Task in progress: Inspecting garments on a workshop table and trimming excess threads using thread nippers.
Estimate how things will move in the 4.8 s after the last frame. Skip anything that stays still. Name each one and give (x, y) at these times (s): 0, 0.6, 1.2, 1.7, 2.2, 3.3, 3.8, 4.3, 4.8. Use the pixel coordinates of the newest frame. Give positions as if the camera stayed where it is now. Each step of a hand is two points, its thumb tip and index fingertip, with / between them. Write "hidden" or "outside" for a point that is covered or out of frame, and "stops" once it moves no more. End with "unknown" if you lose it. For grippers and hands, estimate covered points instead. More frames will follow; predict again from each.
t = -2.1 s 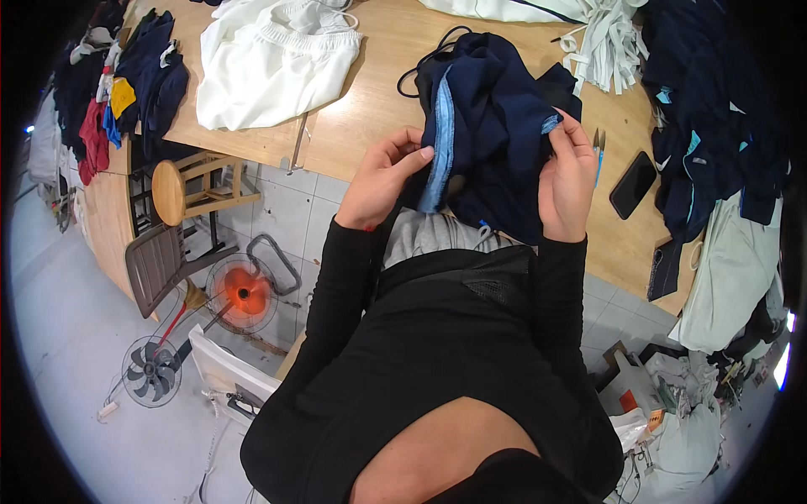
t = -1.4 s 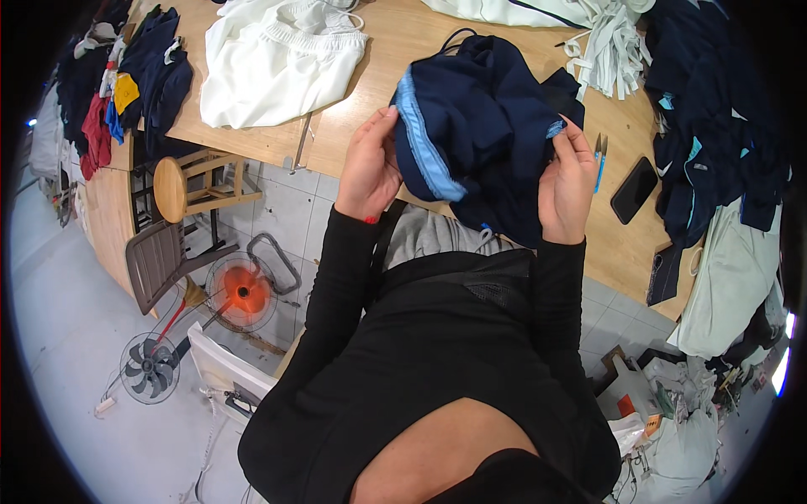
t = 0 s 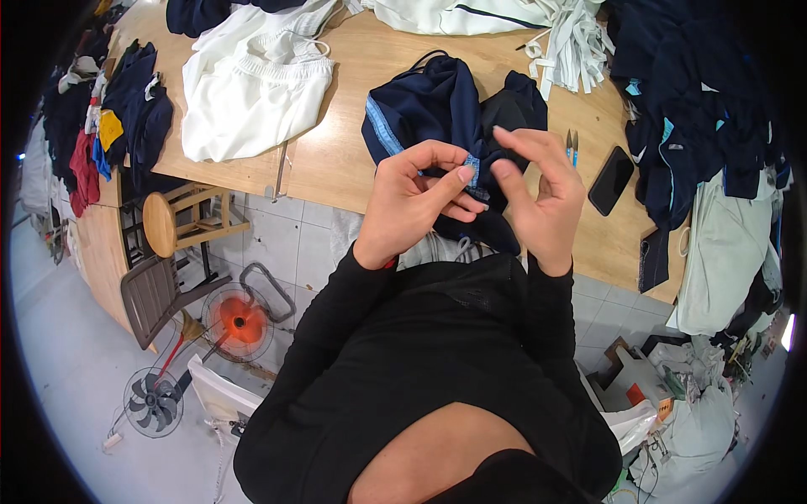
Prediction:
navy shorts with blue stripe: (448, 132) (448, 128) (452, 133) (452, 131) (452, 134) (449, 128) (453, 143) (452, 148) (460, 153)
blue thread nippers: (572, 149) (572, 149) (565, 152) (555, 177) (558, 190) (506, 200) (569, 174) (571, 129) (571, 128)
left hand: (469, 170)/(472, 165) (461, 177)/(464, 167) (451, 172)/(459, 161) (461, 184)/(469, 166) (460, 185)/(465, 175) (459, 181)/(467, 168) (440, 234)/(444, 224) (283, 477)/(438, 492) (412, 130)/(412, 113)
right hand: (507, 155)/(508, 131) (473, 169)/(481, 164) (557, 166)/(570, 149) (543, 164)/(546, 142) (540, 163)/(533, 168) (477, 187)/(497, 182) (546, 163)/(560, 160) (551, 148)/(568, 132) (514, 128)/(516, 122)

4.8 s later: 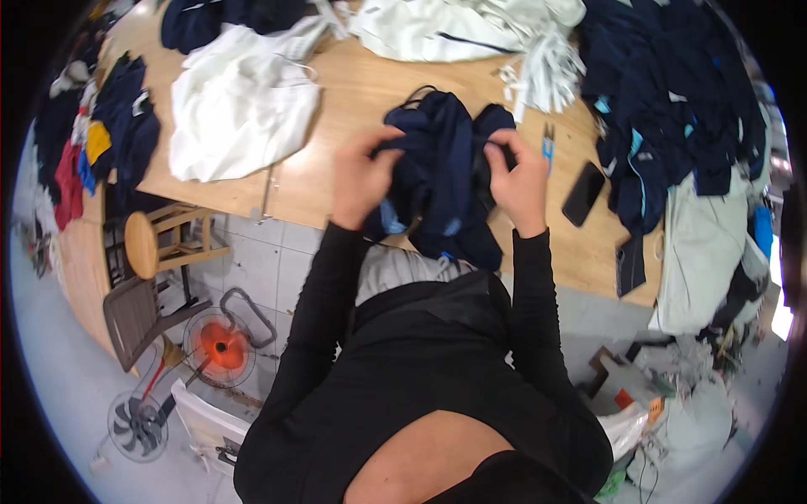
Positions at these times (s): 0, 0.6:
navy shorts with blue stripe: (441, 174) (397, 148)
left hand: (396, 152)/(396, 135) (295, 172)/(289, 152)
right hand: (492, 149)/(494, 143) (473, 250)/(481, 187)

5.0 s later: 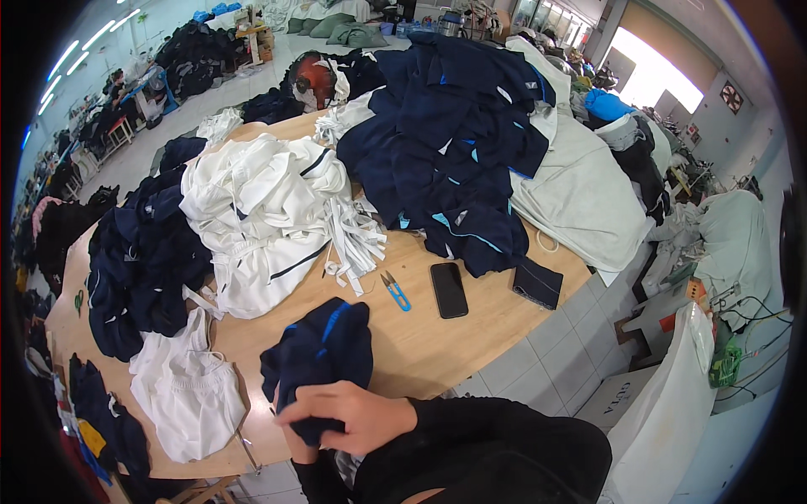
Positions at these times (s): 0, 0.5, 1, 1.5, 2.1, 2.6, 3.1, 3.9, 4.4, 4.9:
navy shorts with blue stripe: (322, 353) (313, 373) (316, 372) (307, 381) (312, 361) (317, 364) (267, 366) (333, 367) (337, 362) (333, 358)
left hand: (308, 405)/(286, 383) (259, 420)/(248, 397) (246, 424)/(247, 420) (326, 376)/(329, 361) (335, 425)/(327, 407) (296, 402)/(280, 396) (184, 406)/(169, 404) (321, 447)/(283, 437) (332, 456)/(295, 437) (333, 449)/(285, 439)
right hand: (329, 426)/(283, 409) (353, 354)/(329, 333) (333, 362)/(317, 335) (328, 466)/(282, 457) (413, 345)/(397, 320) (416, 347)/(396, 328) (411, 278)/(407, 261) (427, 359)/(417, 343) stops

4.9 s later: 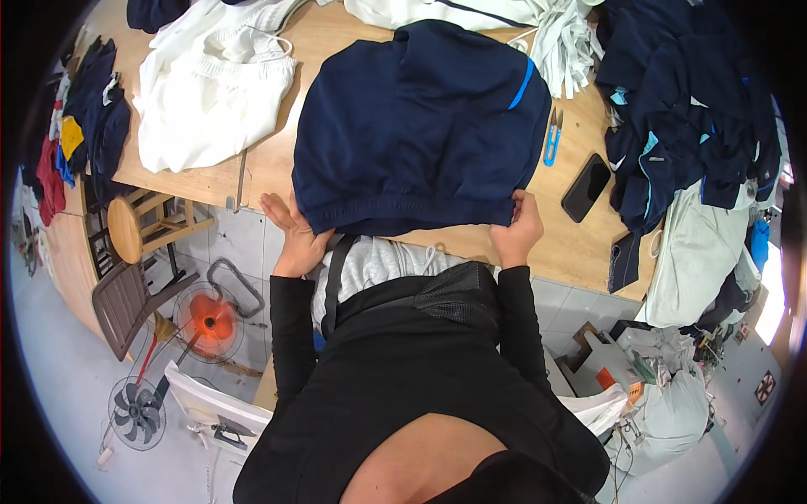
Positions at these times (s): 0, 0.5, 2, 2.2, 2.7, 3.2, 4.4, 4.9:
left hand: (334, 224)/(290, 189) (328, 223)/(304, 185) (468, 321)/(514, 259) outside/(577, 485) (610, 500)/(614, 480) (629, 467)/(621, 453) (627, 467)/(606, 449) (622, 461)/(606, 444)
right hand: (503, 212)/(513, 197) (501, 206)/(515, 197) (576, 113)/(581, 111) (319, 154)/(317, 142) (269, 207)/(255, 195) (275, 210)/(253, 200) stops

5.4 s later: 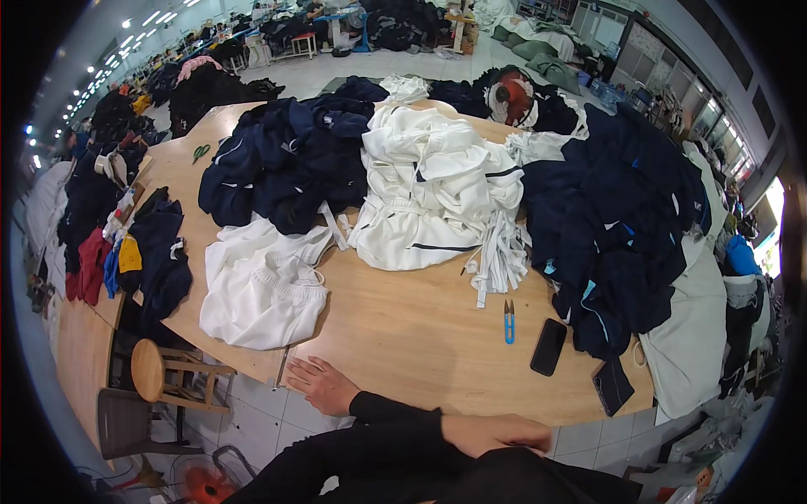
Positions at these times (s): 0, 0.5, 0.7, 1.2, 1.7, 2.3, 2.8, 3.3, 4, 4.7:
left hand: (539, 457)/(530, 457) (447, 422)/(442, 413) (431, 409)/(414, 404) (350, 462)/(397, 461) (329, 444)/(392, 469) (436, 444)/(461, 400) (363, 339)/(353, 314) (354, 338)/(341, 314) (351, 338)/(339, 312) (347, 330)/(339, 308)
right hand: (309, 398)/(290, 380) (309, 398)/(290, 378) (311, 397)/(292, 377) (313, 399)/(293, 380) (314, 398)/(294, 378) (318, 398)/(299, 379) (377, 392)/(361, 372) (439, 366)/(437, 344) (435, 369)/(435, 343) (440, 359)/(436, 342)

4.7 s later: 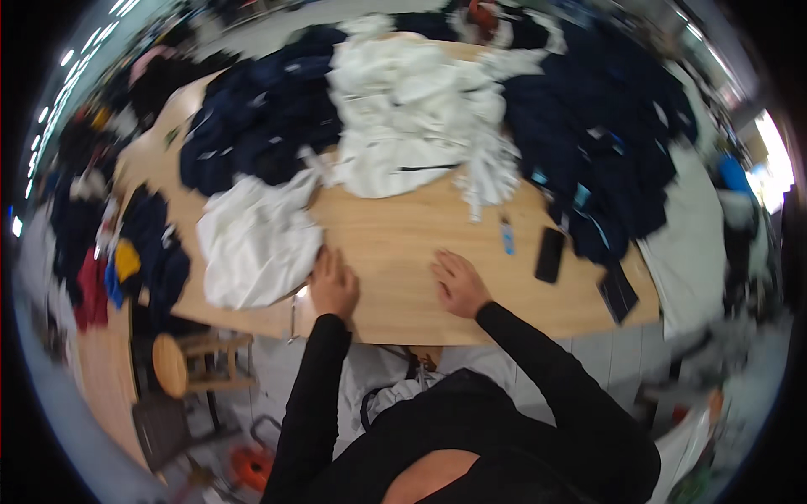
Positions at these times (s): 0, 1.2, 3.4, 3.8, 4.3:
left hand: (348, 271)/(336, 250) (406, 378)/(384, 337) unknown
right hand: (443, 284)/(436, 268) (481, 303)/(496, 290) (371, 473)/(359, 460) (374, 449)/(371, 441) (401, 257)/(408, 235)

